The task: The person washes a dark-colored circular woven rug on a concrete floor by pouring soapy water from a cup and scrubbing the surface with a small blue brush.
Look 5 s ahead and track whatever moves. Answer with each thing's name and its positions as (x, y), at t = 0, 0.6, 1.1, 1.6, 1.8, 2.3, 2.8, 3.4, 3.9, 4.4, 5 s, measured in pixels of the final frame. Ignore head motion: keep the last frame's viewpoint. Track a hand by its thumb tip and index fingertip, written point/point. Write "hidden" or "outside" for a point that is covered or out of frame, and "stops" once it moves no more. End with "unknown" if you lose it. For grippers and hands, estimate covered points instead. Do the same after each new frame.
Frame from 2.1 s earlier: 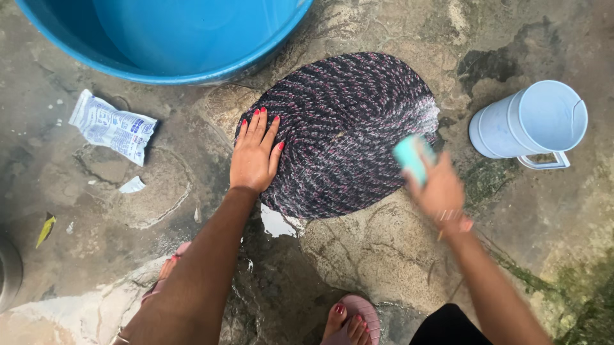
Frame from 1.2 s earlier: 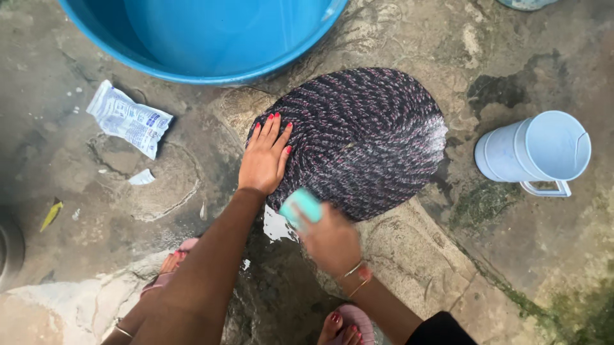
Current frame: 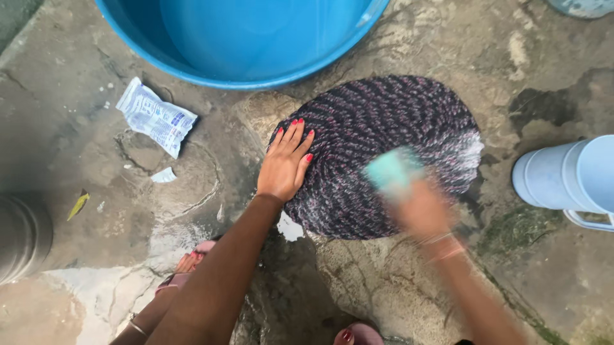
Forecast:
dark oval woven rug: (374, 157) (374, 157) (374, 157) (374, 157) (374, 157) (370, 159) (379, 164) (391, 162) (397, 157) (381, 136) (381, 136)
turquoise scrub brush: (395, 173) (448, 176) (450, 199) (429, 203) (462, 203) (526, 244) (526, 244) (526, 244) (502, 207) (379, 191) (405, 198)
left hand: (309, 156)/(312, 133) (312, 157)/(315, 134) (312, 158)/(315, 136) (317, 162)/(312, 135) (324, 169)/(314, 136) (329, 173)/(305, 135) (359, 252)/(375, 212) (322, 159)/(333, 130) (329, 169)/(335, 148) (354, 171)/(338, 125) (319, 209)/(333, 131)
right hand: (383, 188)/(401, 157) (422, 192)/(438, 184) (430, 212)/(444, 192) (410, 222)/(420, 201) (448, 212)/(475, 188) (456, 185)/(475, 188) (463, 194)/(466, 205) (486, 254)/(504, 248) (489, 226)/(520, 193) (372, 213)/(381, 188) (380, 219)/(398, 203)

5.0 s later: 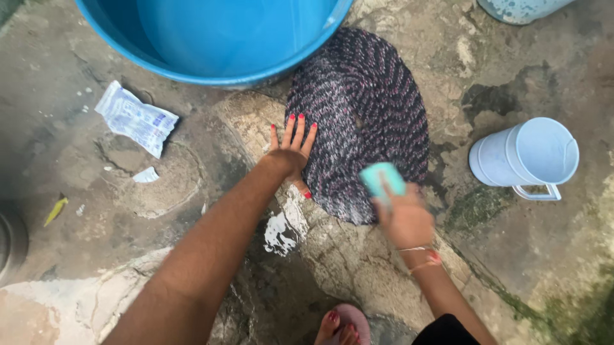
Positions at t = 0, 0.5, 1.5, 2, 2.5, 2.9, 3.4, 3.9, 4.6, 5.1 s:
dark oval woven rug: (357, 126) (357, 126) (357, 126) (357, 126) (357, 126) (357, 126) (357, 126) (357, 126) (362, 133) (363, 153)
turquoise scrub brush: (384, 184) (379, 205) (415, 223) (412, 190) (385, 189) (361, 148) (335, 143) (434, 206) (464, 223) (464, 223)
left hand: (306, 201)/(313, 127) (307, 202)/(313, 128) (309, 202)/(314, 129) (311, 200)/(316, 129) (307, 202)/(313, 129) (305, 203)/(312, 130) (306, 201)/(313, 130) (311, 202)/(314, 128) (302, 144)/(286, 138) (308, 106)/(318, 97)
right hand: (364, 203)/(378, 187) (362, 222)/(379, 205) (394, 236)/(407, 211) (395, 205)/(405, 179) (369, 208)/(375, 181) (352, 168)/(354, 140) (331, 163)/(329, 133) (421, 219)/(432, 192) (414, 191)/(420, 198) (382, 237)/(379, 243)

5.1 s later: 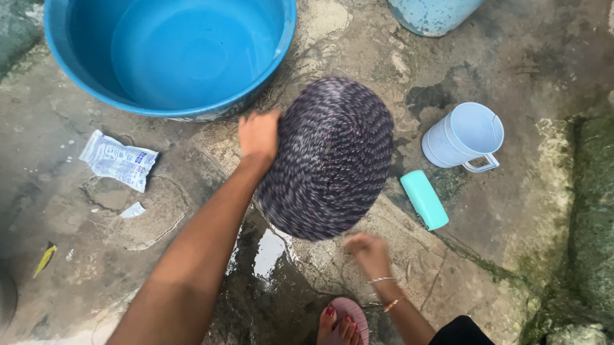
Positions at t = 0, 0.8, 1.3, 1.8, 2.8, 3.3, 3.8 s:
turquoise scrub brush: (424, 199) (348, 205) (311, 227) (314, 234) (332, 208) (345, 211) (360, 194)
left hand: (271, 124)/(278, 115) (294, 171)/(278, 140) (297, 167)/(275, 137) stops
right hand: (357, 228)/(357, 236) (345, 223)/(343, 198) (324, 229)/(326, 218) (321, 228)/(338, 228) (341, 219)/(338, 203) (344, 219)/(343, 204) (355, 205)/(373, 189)

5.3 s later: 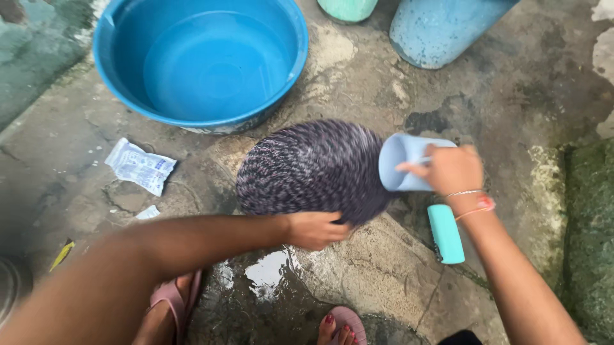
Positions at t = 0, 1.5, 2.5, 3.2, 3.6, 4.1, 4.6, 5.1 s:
pale blue plastic mug: (415, 163) (245, 47) (298, 41) (378, 206) (355, 197) (369, 166) (418, 162) (313, 80)
left hand: (308, 239)/(316, 235) (191, 94)/(196, 91) (233, 101)/(236, 91) (321, 207)/(313, 171) (321, 209)/(327, 175) (320, 157)/(309, 142) (336, 158)/(336, 159) (229, 93)/(218, 78)
right hand: (401, 171)/(432, 163) (268, 66)/(274, 59) (335, 45)/(349, 64) (396, 202)/(415, 224) (356, 197)/(385, 215) (355, 174)/(387, 178) (376, 173)/(412, 166) (305, 114)/(335, 103)

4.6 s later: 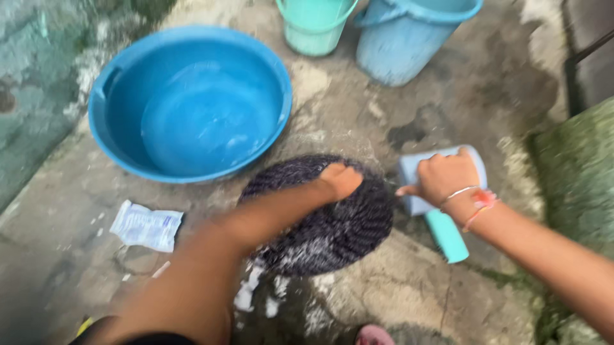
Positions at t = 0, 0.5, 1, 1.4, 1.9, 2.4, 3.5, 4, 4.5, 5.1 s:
dark oval woven rug: (316, 215) (316, 215) (316, 215) (316, 215) (316, 215) (316, 215) (316, 215) (316, 215) (335, 177) (340, 199)
pale blue plastic mug: (439, 180) (340, 124) (253, 97) (246, 92) (241, 103) (244, 109) (435, 170) stops
left hand: (346, 183)/(346, 184) (239, 145)/(224, 131) (184, 157)/(168, 140) (177, 144)/(177, 140) (176, 136)/(177, 121) (200, 136)/(200, 109) (294, 175)/(276, 155) (284, 170)/(289, 162) (328, 147)/(329, 141) (358, 209)/(353, 181)
right hand: (397, 195)/(428, 182) (328, 156)/(356, 141) (253, 121)/(261, 114) (251, 108)/(257, 107) (245, 117)/(251, 110) (264, 95)/(272, 106) (453, 170)/(447, 183) (346, 165)/(339, 137) (380, 134)/(379, 123) (414, 189)/(410, 182)

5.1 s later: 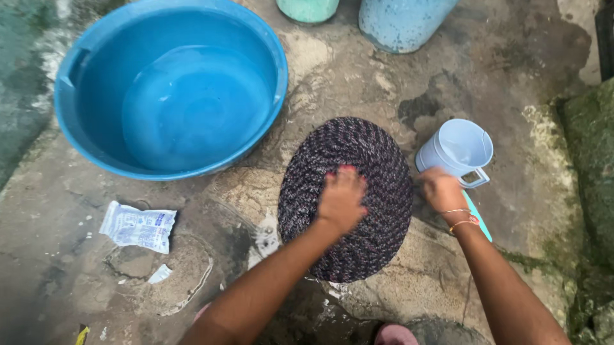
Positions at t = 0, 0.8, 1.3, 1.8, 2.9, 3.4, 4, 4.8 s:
dark oval woven rug: (345, 198) (344, 199) (344, 199) (329, 184) (328, 175) stops
turquoise scrub brush: (478, 218) (478, 218) (478, 218) (396, 169) (395, 165) (380, 158) (331, 221) (378, 187)
pale blue plastic mug: (455, 153) (412, 159) (473, 144) stops
left hand: (367, 210)/(360, 177) (349, 192)/(333, 164) (348, 199)/(316, 168) (324, 181)/(308, 147) (304, 193)/(285, 170) (304, 192)/(286, 170) (302, 191)/(285, 171) (313, 188)/(281, 172)
right hand: (429, 181)/(424, 174) (405, 180)/(416, 130) (464, 184)/(498, 178) (385, 178)/(404, 154) (380, 183)/(395, 170) (368, 182)/(383, 163) (341, 236)/(340, 223) (370, 206)/(379, 188)

